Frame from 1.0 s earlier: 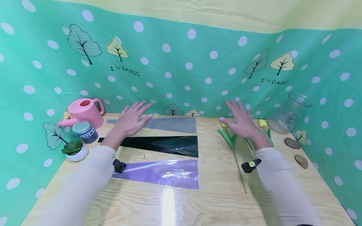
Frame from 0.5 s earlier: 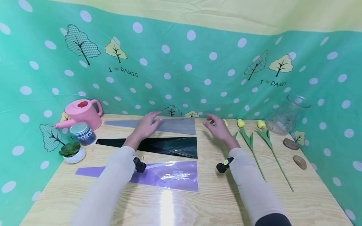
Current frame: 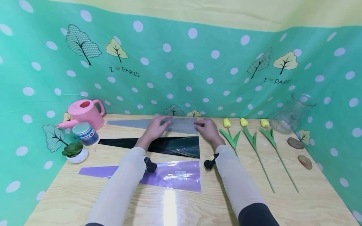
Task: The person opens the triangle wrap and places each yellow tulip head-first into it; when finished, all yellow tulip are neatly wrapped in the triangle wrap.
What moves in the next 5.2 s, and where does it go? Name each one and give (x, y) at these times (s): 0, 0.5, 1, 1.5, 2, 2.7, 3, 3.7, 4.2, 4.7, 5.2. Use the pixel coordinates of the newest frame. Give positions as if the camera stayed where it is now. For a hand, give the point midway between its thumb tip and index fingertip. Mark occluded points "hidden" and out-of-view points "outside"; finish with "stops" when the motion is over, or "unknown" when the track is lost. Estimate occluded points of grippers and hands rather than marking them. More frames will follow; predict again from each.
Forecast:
yellow tulip: (235, 148) (235, 148) (235, 148) (235, 148) (235, 148) (235, 148) (236, 152) (236, 142) (243, 115) (235, 111) (216, 119)
left hand: (169, 119) (177, 122) (175, 122) stops
right hand: (193, 124) (192, 125) (192, 123) (192, 119) (202, 117) (239, 150) (238, 153) (236, 147) (237, 120) (229, 113) (211, 121)

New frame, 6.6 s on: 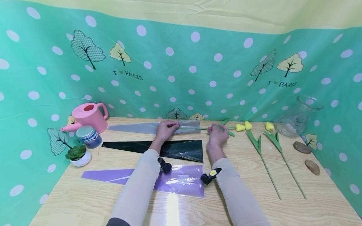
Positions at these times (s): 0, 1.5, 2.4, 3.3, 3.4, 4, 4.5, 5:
yellow tulip: (209, 129) (206, 128) (189, 128) (184, 130) (184, 130) (184, 130) (181, 128) (174, 128)
right hand: (214, 124) (226, 125) (209, 123) (213, 118) (215, 119) (218, 127) (210, 126) (202, 128)

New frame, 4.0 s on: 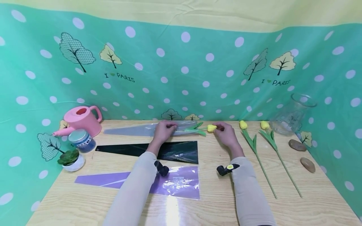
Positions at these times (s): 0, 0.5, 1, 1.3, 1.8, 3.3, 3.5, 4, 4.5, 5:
black triangle wrap: (160, 151) (160, 151) (160, 151) (160, 151) (160, 151) (154, 150) (155, 151) (141, 150) stops
yellow tulip: (179, 131) (176, 129) (168, 130) (165, 130) (162, 129) (160, 127) stops
left hand: (175, 126) (177, 126) (176, 126) (176, 126) (175, 126) (171, 125) (168, 135) (167, 146) stops
right hand: (213, 127) (204, 126) (197, 128) (195, 129) (191, 129) (192, 152) (192, 151) (192, 147) (190, 144) (192, 142)

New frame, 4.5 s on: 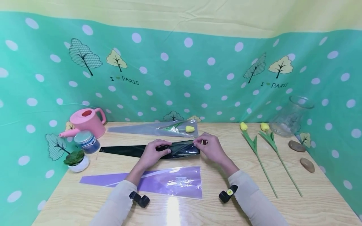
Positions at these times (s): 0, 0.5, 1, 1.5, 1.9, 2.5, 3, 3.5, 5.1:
yellow tulip: (257, 156) (257, 156) (257, 156) (257, 156) (257, 156) (261, 145) (259, 132) (229, 137) (210, 148)
right hand: (192, 144) (194, 143) (238, 143) (262, 157) (261, 161) (261, 151) (251, 137) (222, 139) (229, 139)

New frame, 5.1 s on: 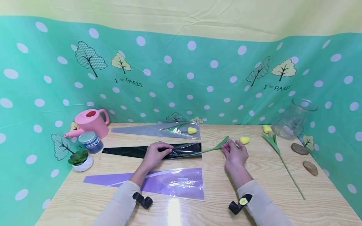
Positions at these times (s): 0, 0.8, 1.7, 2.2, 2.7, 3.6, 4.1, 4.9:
yellow tulip: (212, 149) (210, 149) (199, 149) (190, 149) (184, 149) stops
right hand: (231, 141) (229, 139) (220, 141) (211, 142) (205, 143) (220, 136) (219, 149) (218, 148)

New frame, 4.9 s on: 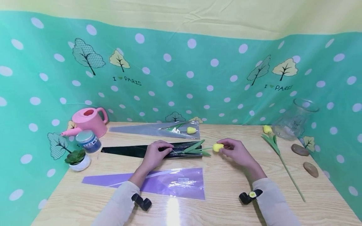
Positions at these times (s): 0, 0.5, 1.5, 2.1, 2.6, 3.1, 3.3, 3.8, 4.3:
black triangle wrap: (144, 151) (145, 151) (146, 151) (145, 150) (145, 151) (152, 152) stops
purple triangle wrap: (149, 182) (149, 182) (149, 182) (149, 182) (149, 182) (146, 183) (138, 184) (139, 182) (139, 179)
yellow tulip: (183, 152) (174, 151) (163, 152) stops
left hand: (171, 149) (172, 149) (173, 150) (171, 148) (171, 148) (171, 165) (173, 174) (175, 179) (173, 177)
right hand: (217, 148) (208, 150) (197, 152) (203, 164) (198, 182) (199, 181) (199, 180) (199, 175) (196, 173)

